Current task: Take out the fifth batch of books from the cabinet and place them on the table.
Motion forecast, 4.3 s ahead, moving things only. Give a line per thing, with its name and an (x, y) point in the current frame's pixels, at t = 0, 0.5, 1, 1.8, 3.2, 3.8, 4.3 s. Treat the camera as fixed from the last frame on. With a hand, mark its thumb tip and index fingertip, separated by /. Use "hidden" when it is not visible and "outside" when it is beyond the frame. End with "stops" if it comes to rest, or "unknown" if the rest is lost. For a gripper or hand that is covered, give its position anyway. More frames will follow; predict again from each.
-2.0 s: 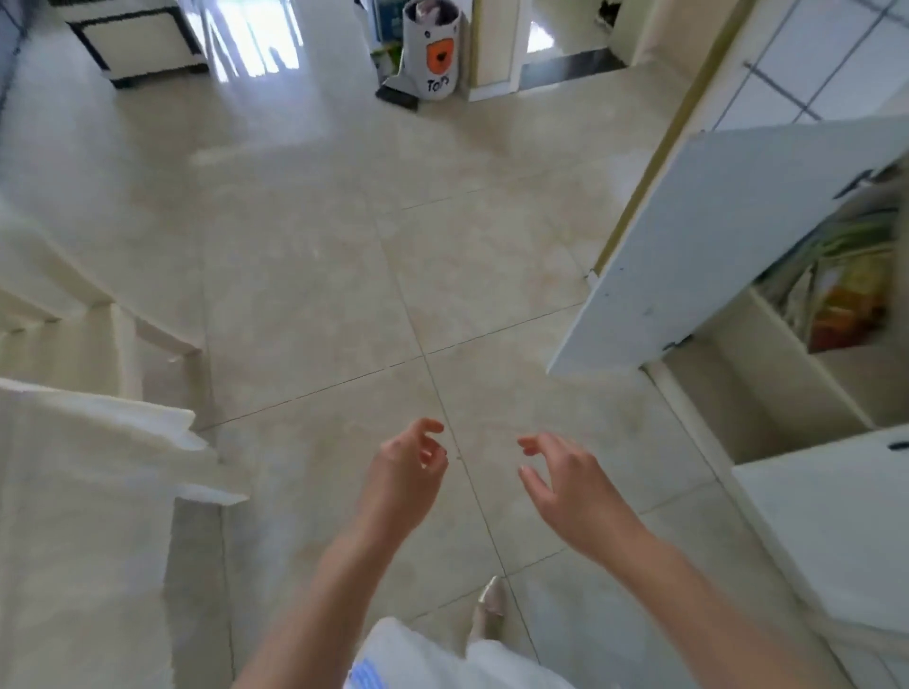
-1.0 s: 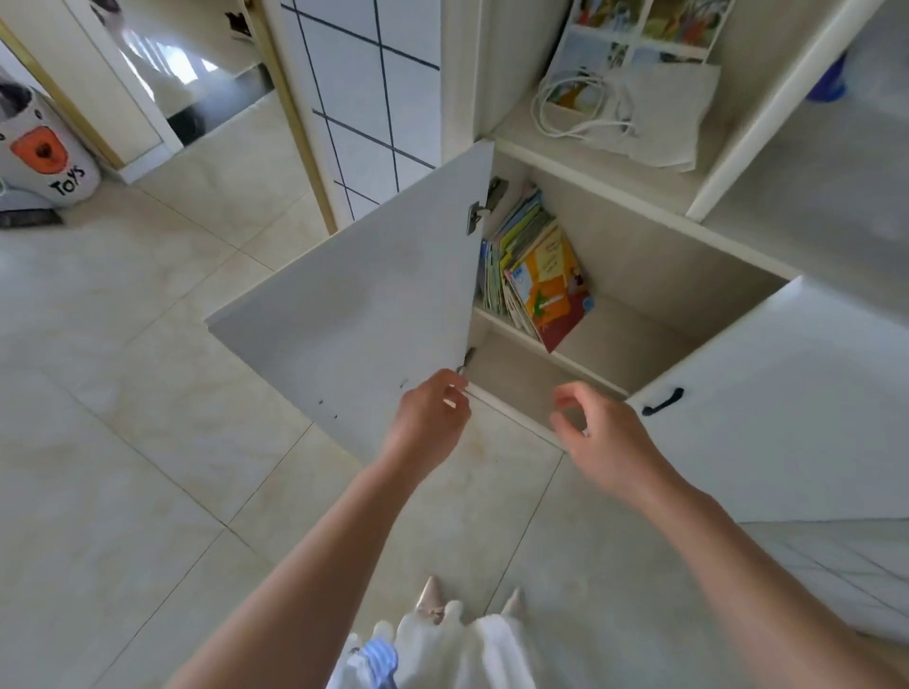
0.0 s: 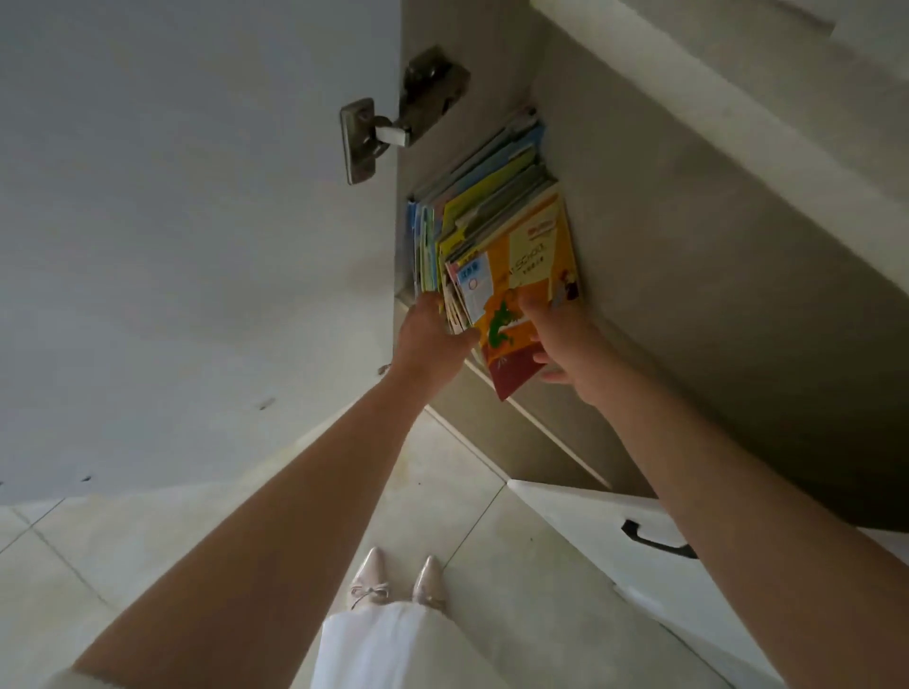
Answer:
stack of books with orange piano cover: (514, 288) (519, 286) (521, 274) (508, 256) (494, 274) (525, 293) (519, 282)
left hand: (475, 330)/(452, 294) (499, 329)/(460, 284) (495, 340)/(470, 286) (477, 301)/(444, 264) (460, 322)/(432, 279) (472, 337)/(452, 290) (479, 323)/(448, 279)
right hand: (519, 289)/(552, 294) (518, 292)/(519, 326) (503, 283)/(497, 303) (509, 264)/(551, 203) (516, 269)/(521, 195) (550, 301)/(556, 245) (538, 286)/(542, 234)

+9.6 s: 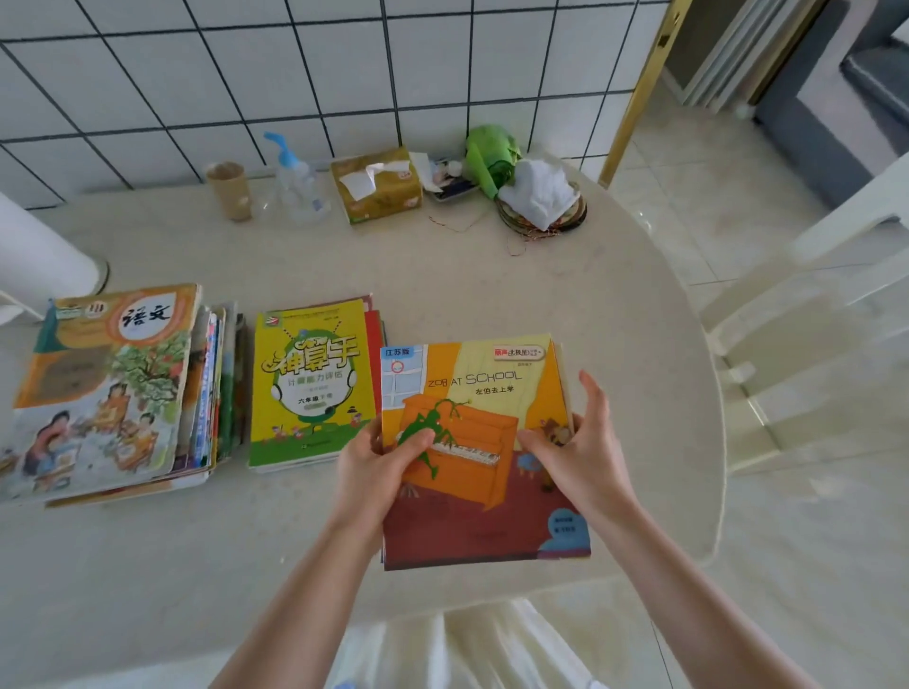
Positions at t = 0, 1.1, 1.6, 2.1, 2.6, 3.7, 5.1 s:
stack of books with orange piano cover: (479, 452) (504, 433) (510, 450) (498, 444) (412, 409) (356, 385) (340, 370)
left hand: (432, 436)/(412, 412) (452, 463)/(435, 402) (468, 471)/(448, 428) (441, 468)/(432, 435) (319, 445)/(306, 400) (268, 374)/(242, 377) (272, 434)/(254, 378)
right hand: (524, 428)/(580, 369) (548, 449)/(551, 390) (544, 467)/(544, 410) (530, 462)/(525, 431) (416, 420)/(416, 391) (344, 356)/(342, 363) (379, 431)/(397, 407)

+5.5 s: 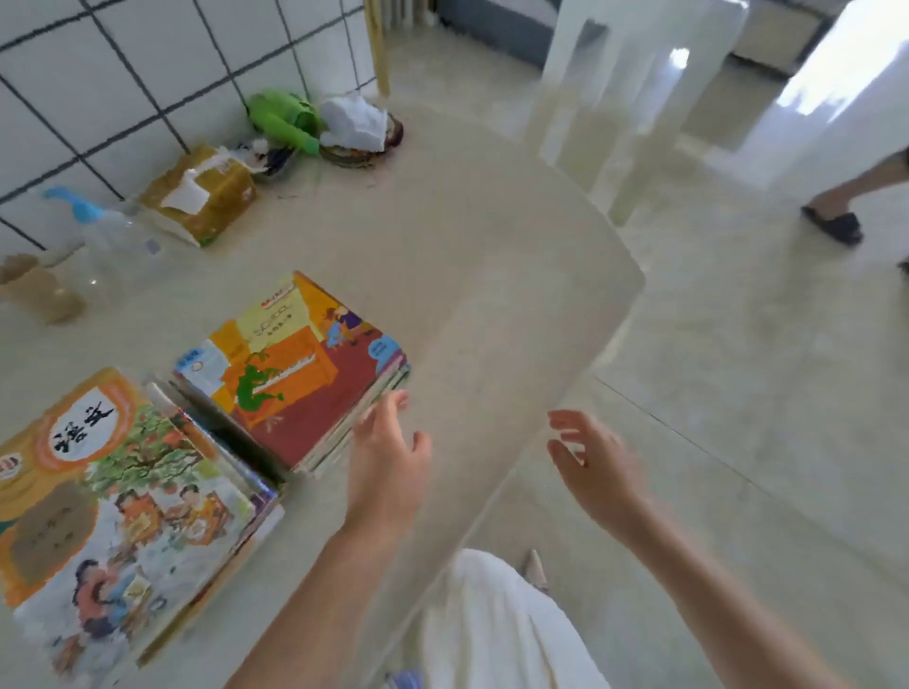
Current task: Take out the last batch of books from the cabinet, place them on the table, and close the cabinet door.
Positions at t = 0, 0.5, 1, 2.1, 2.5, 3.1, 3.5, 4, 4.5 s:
left hand: (415, 434)/(404, 395) (755, 634)/(769, 620) outside outside outside outside outside outside outside
right hand: (556, 443)/(551, 418) outside outside outside outside outside outside outside outside

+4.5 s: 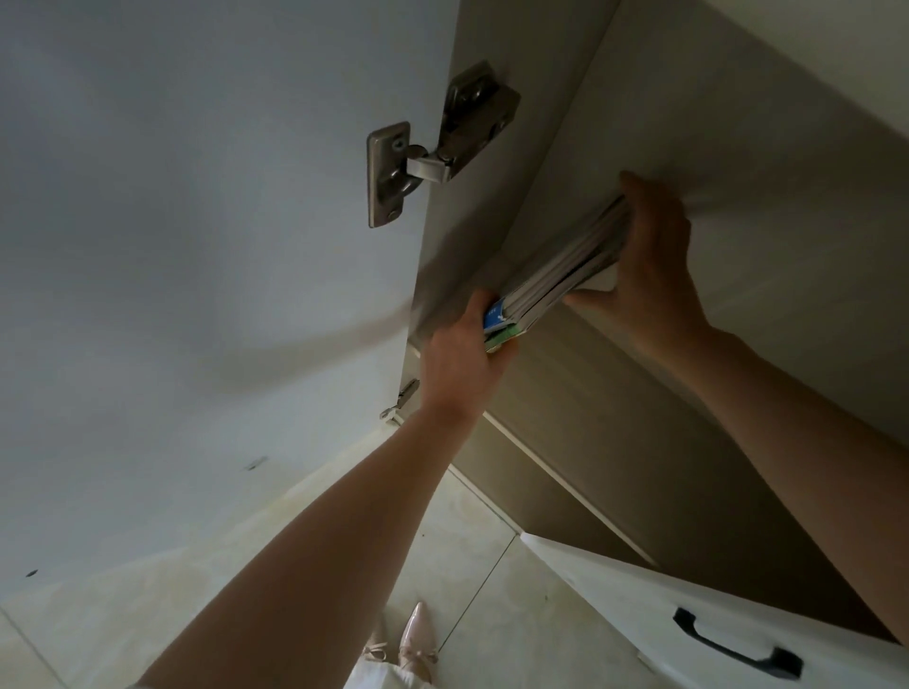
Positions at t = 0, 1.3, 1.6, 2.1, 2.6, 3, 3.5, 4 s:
stack of books with yellow cartoon cover: (554, 274) (529, 369) (529, 368) (519, 375) (473, 533) outside hidden hidden
left hand: (517, 330)/(496, 292) (474, 399)/(460, 341) (478, 392)/(450, 330) (477, 402)/(440, 353) (416, 595)/(338, 509) unknown
right hand: (560, 298)/(623, 180) (551, 387)/(598, 330) (541, 402)/(608, 343) (548, 413)/(599, 348) (565, 583)/(626, 446) unknown

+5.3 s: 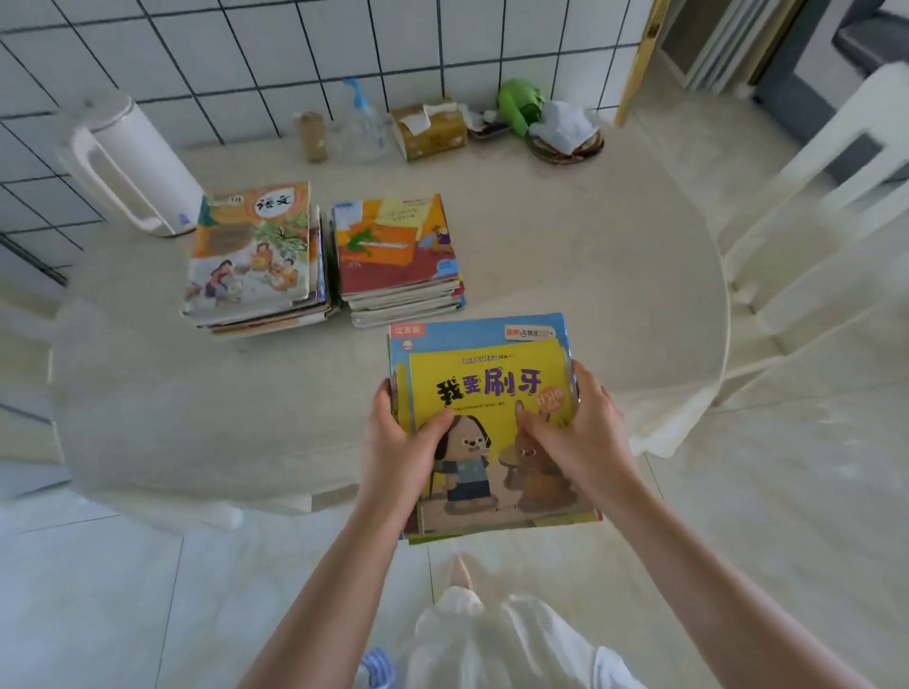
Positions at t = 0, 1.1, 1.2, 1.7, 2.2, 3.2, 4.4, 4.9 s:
stack of books with yellow cartoon cover: (490, 428) (504, 269) (498, 273) (485, 295) (482, 306) (386, 220) (384, 229) (384, 229)
left hand: (455, 406)/(419, 380) (475, 299)/(449, 266) (469, 306)/(439, 272) (456, 322)/(420, 301) (442, 343)/(423, 321) (353, 227)/(334, 231) (370, 209)/(362, 190) (473, 282)/(487, 270)
right hand: (516, 405)/(555, 362) (529, 286)/(546, 239) (522, 293)/(539, 242) (523, 318)/(529, 251) (524, 321)/(522, 294) (418, 215)/(424, 205) (448, 230)/(464, 215) (561, 322)/(577, 310)

